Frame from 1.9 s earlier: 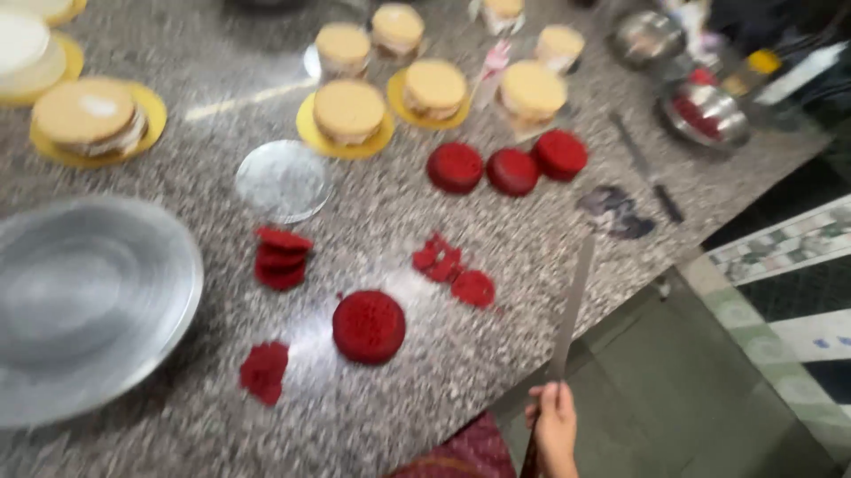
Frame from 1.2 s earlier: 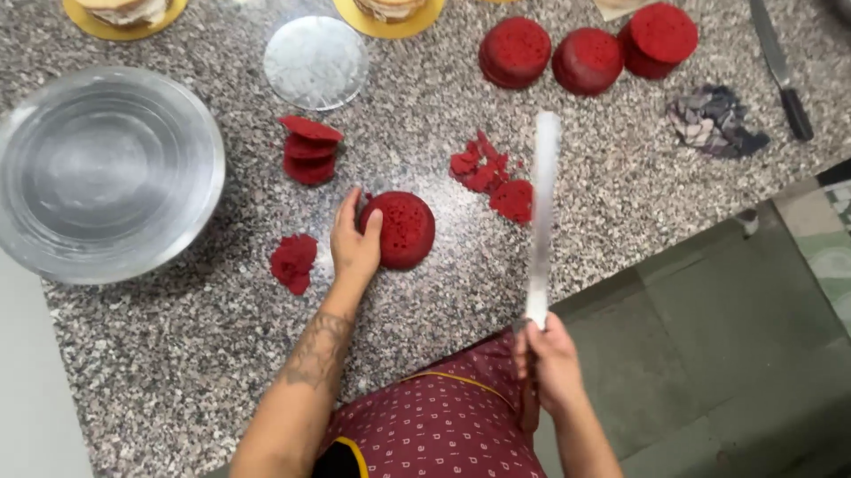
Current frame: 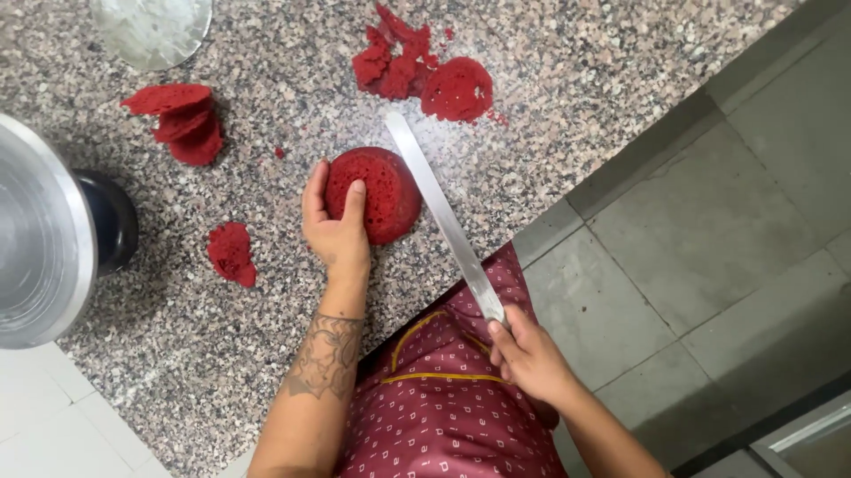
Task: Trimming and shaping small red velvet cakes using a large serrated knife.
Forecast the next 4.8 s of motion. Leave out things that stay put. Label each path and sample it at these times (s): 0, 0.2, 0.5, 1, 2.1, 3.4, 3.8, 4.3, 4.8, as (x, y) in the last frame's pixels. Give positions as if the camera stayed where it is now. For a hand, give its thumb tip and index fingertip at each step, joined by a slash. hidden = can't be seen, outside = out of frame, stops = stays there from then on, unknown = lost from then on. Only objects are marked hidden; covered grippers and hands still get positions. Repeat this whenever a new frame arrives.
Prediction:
long serrated knife with wooden handle: (465, 259) (463, 250) (458, 244) (444, 253) (431, 269) (406, 297) (410, 298) (504, 242) (493, 254)
small round red velvet cake: (374, 195) (373, 193) (368, 196) (363, 201) (359, 191) (366, 205) (345, 201) (391, 193) (406, 176)
domed red velvet cake slice: hidden hidden hidden hidden hidden hidden (481, 78) (528, 36) (528, 36)
left hand: (357, 185)/(324, 165) (359, 183)/(327, 163) (359, 181)/(327, 163) (354, 182)/(323, 164) (343, 177)/(257, 175) (361, 199)/(329, 181) (430, 67)/(396, 57) (367, 165)/(351, 145) (425, 184)/(377, 136)
right hand: (492, 327)/(495, 336) (488, 316)/(489, 323) (485, 314)/(491, 325) (469, 309)/(475, 319) (460, 320)/(472, 328) (456, 326)/(468, 323) (450, 335)/(464, 331) (525, 295)/(523, 302) (508, 302)/(508, 312)

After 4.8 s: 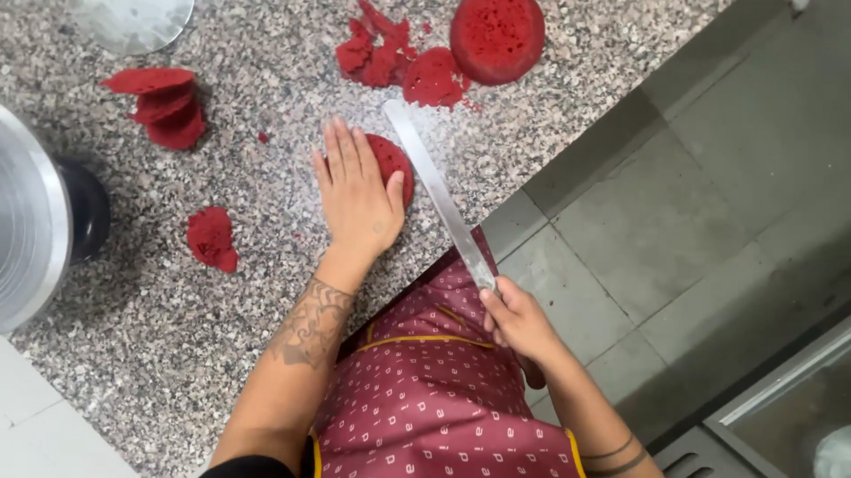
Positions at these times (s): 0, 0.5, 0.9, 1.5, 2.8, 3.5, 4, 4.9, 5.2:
long serrated knife with wooden handle: (468, 246) (465, 242) (467, 251) (450, 240) (320, 137) (463, 251) (384, 96) (395, 90) (395, 90)
small round red velvet cake: (383, 170) (390, 168) (390, 168) (389, 171) (344, 163) (325, 168) stops
domed red velvet cake slice: (497, 37) (497, 37) (497, 37) (497, 37) (497, 37) (497, 37) (497, 37) outside (438, 38)
left hand: (401, 175)/(354, 130) (404, 171)/(357, 128) (403, 172)/(356, 128) (401, 174)/(354, 132) (425, 183)/(366, 139) (379, 180)/(347, 140) (280, 225)/(286, 211) (295, 230)/(290, 217) (298, 235)/(293, 223)
right hand: (484, 291)/(485, 302) (485, 293)/(483, 301) (489, 302)/(490, 312) (478, 287)/(487, 296) (444, 247)/(452, 255) (501, 281)/(511, 286) (447, 144)/(444, 120) outside (435, 44)/(444, 9)

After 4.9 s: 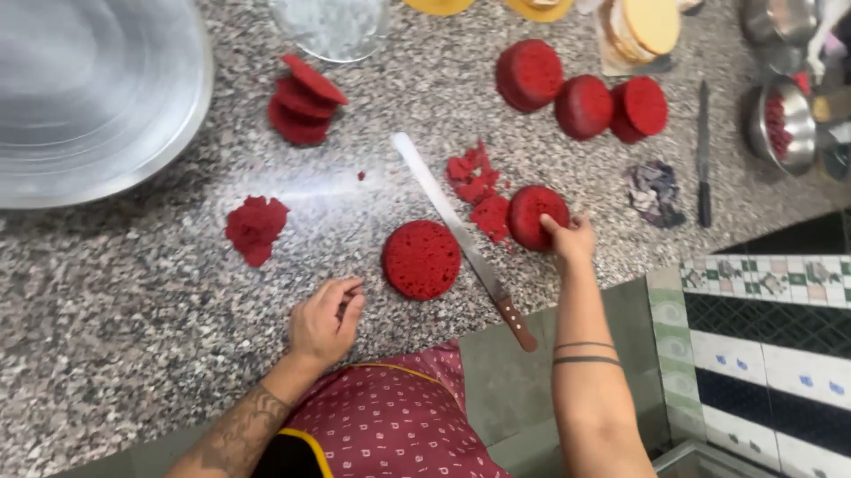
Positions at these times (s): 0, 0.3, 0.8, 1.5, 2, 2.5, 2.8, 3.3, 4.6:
small round red velvet cake: (422, 259) (422, 259) (422, 259) (428, 270) (427, 269) (426, 281) (514, 331) (620, 263) (642, 255)
domed red velvet cake slice: (537, 218) (534, 237) (435, 266) (437, 264) (427, 263) (425, 275) (512, 325) (617, 261) (648, 254)
left hand: (359, 296)/(357, 281) (364, 303)/(360, 289) (368, 307)/(365, 296) (372, 309)/(369, 298) (376, 303)/(372, 291) (374, 293)/(369, 279) (367, 287)/(360, 274) (345, 250)/(331, 242) (329, 409)/(311, 418)
right hand: (544, 219)/(566, 211) (544, 245)/(549, 226) (459, 268)/(469, 245) (454, 268)/(471, 245) (444, 260)/(454, 243) (448, 269)/(447, 248) (548, 326)/(530, 306) (645, 280)/(627, 263) (611, 221)/(633, 197)

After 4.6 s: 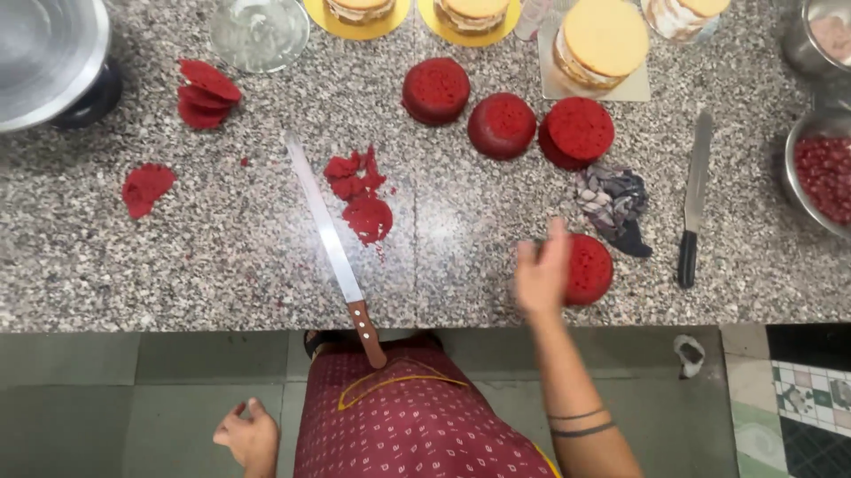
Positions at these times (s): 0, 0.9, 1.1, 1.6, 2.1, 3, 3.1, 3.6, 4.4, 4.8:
long serrated knife with wooden handle: (335, 252) (335, 252) (350, 265) (488, 348) (403, 338) (389, 281) (391, 260) (346, 272) (345, 332) (349, 320)
left hand: (251, 401)/(238, 408) (213, 407)/(226, 415) (230, 392)/(238, 400) (220, 424)/(229, 434) (293, 351)/(316, 353) (290, 343)/(328, 345) (292, 344)/(328, 346) (255, 342)/(295, 347) (296, 328)/(332, 337) (288, 320)/(321, 330)
right hand: (523, 242)/(558, 222) (413, 280)/(423, 255) (361, 328)/(366, 286) (499, 396)/(500, 390) (447, 385)/(443, 362) (419, 336)/(416, 302) (408, 296)/(406, 265) (370, 282)/(351, 262) (380, 379)/(373, 346) (381, 349)/(367, 321)

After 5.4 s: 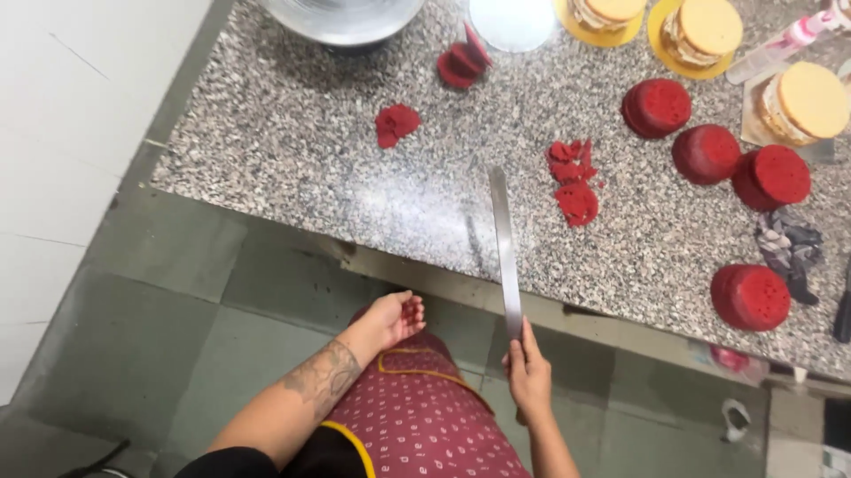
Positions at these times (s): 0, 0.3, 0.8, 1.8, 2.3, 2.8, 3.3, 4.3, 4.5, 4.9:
long serrated knife with wooden handle: (511, 292) (508, 320) (441, 269) (357, 161) (432, 175) (470, 164) (444, 148) stops
flat red cake scrap: (396, 125) (396, 125) (396, 125) (340, 121) (357, 173) (388, 198) (409, 204) (417, 201) (407, 187) (449, 174)
pile of crumbled red cake trimmings: (573, 182) (573, 182) (573, 182) (573, 182) (573, 182) (573, 182) (547, 148) (420, 180) (408, 176) (451, 169)
left hand: (408, 290)/(416, 299) (385, 251)/(395, 259) (344, 160)/(353, 164) (319, 157)/(337, 154) (343, 158)/(343, 154) (394, 189)/(388, 178) (397, 187)/(396, 183) (398, 179)/(411, 183) (393, 176)/(412, 182) (381, 174)/(404, 182)
right hand: (512, 345)/(522, 320) (500, 362)/(511, 339) (458, 332)/(475, 310) (434, 260)/(434, 228) (475, 256)/(483, 229) (498, 247)/(520, 222) (514, 165)/(563, 134) (433, 180)/(433, 169) (406, 198)/(417, 167) (443, 193)/(449, 172)

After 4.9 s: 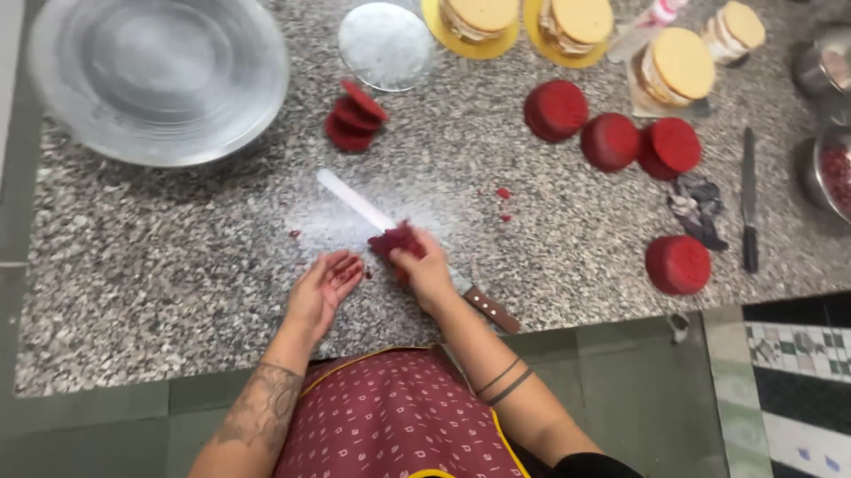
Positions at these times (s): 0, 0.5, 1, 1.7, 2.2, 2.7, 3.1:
flat red cake scrap: (396, 244) (442, 236) (338, 297) (313, 312) stops
pile of crumbled red cake trimmings: (399, 242) (442, 234) (341, 298) (315, 313) (315, 322) stops
left hand: (320, 256)/(347, 254) (335, 253)/(367, 255) (310, 276)/(337, 268) (278, 297)/(307, 282) (277, 301)/(305, 288) stops
right hand: (394, 257)/(393, 233) (475, 215)/(448, 208) (441, 218)/(437, 205) (514, 224)/(503, 218) (385, 272)/(370, 265) (393, 266)/(383, 260) (388, 295)/(372, 286)

